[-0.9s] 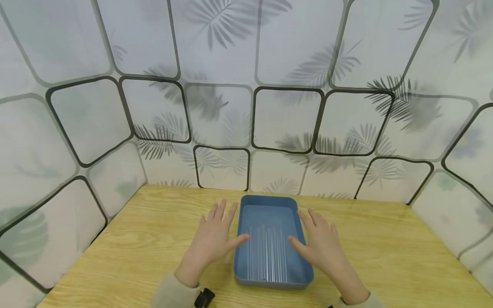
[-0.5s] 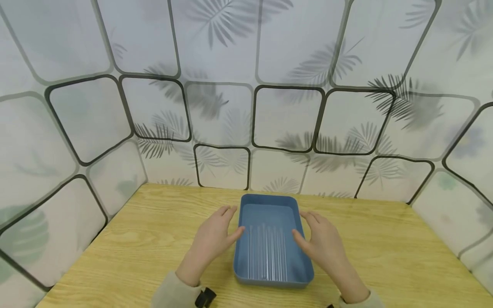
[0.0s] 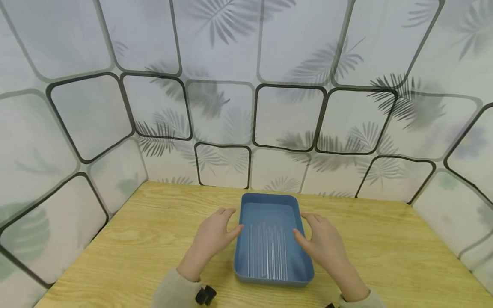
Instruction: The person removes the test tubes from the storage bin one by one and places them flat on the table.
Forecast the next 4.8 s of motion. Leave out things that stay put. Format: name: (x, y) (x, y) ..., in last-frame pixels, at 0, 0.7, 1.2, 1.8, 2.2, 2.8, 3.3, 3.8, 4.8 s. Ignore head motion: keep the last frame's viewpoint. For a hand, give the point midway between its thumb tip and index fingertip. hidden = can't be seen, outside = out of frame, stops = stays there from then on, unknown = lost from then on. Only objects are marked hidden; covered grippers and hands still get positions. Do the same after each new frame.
left hand: (239, 218) (239, 220) (239, 224) (239, 229) (240, 230) stops
right hand: (297, 223) (296, 223) (296, 223) (296, 224) (297, 223) (296, 223) (296, 223) (296, 223) (295, 234)

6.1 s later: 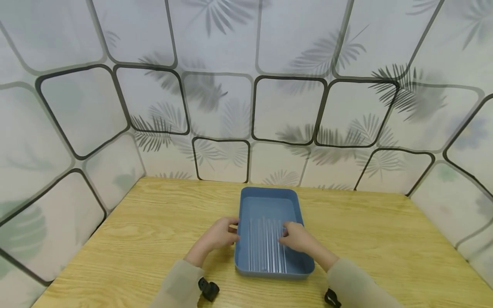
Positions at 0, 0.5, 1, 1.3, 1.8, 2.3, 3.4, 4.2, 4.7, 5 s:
clear test tube: (281, 246) (280, 246) (277, 246) (276, 246) (276, 246) (276, 246) (277, 241) (295, 236) (315, 236) (316, 237)
right hand: (281, 232) (277, 231) (274, 231) (271, 231) (272, 233) (273, 235) (275, 226) (294, 222) (312, 224) (314, 224)

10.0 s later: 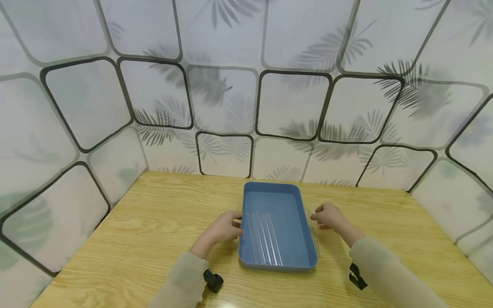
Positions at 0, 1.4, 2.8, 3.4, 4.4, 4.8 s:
right hand: (314, 214) (291, 209) (282, 224) (277, 226) (270, 229) (270, 229)

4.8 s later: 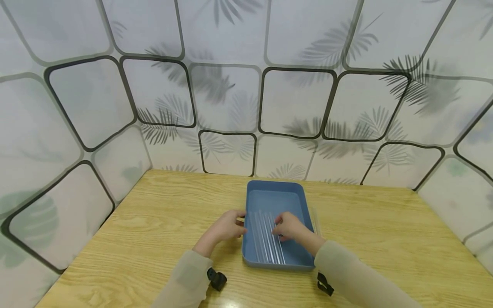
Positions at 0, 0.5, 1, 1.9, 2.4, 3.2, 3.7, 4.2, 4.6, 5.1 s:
clear test tube: (276, 238) (276, 238) (278, 238) (281, 233) (286, 229) (302, 228) (311, 228) (320, 230) (328, 230) (328, 229)
right hand: (273, 228) (274, 229) (276, 227) (278, 220) (284, 216) (299, 217) (308, 216) (317, 219) (324, 219) (326, 218)

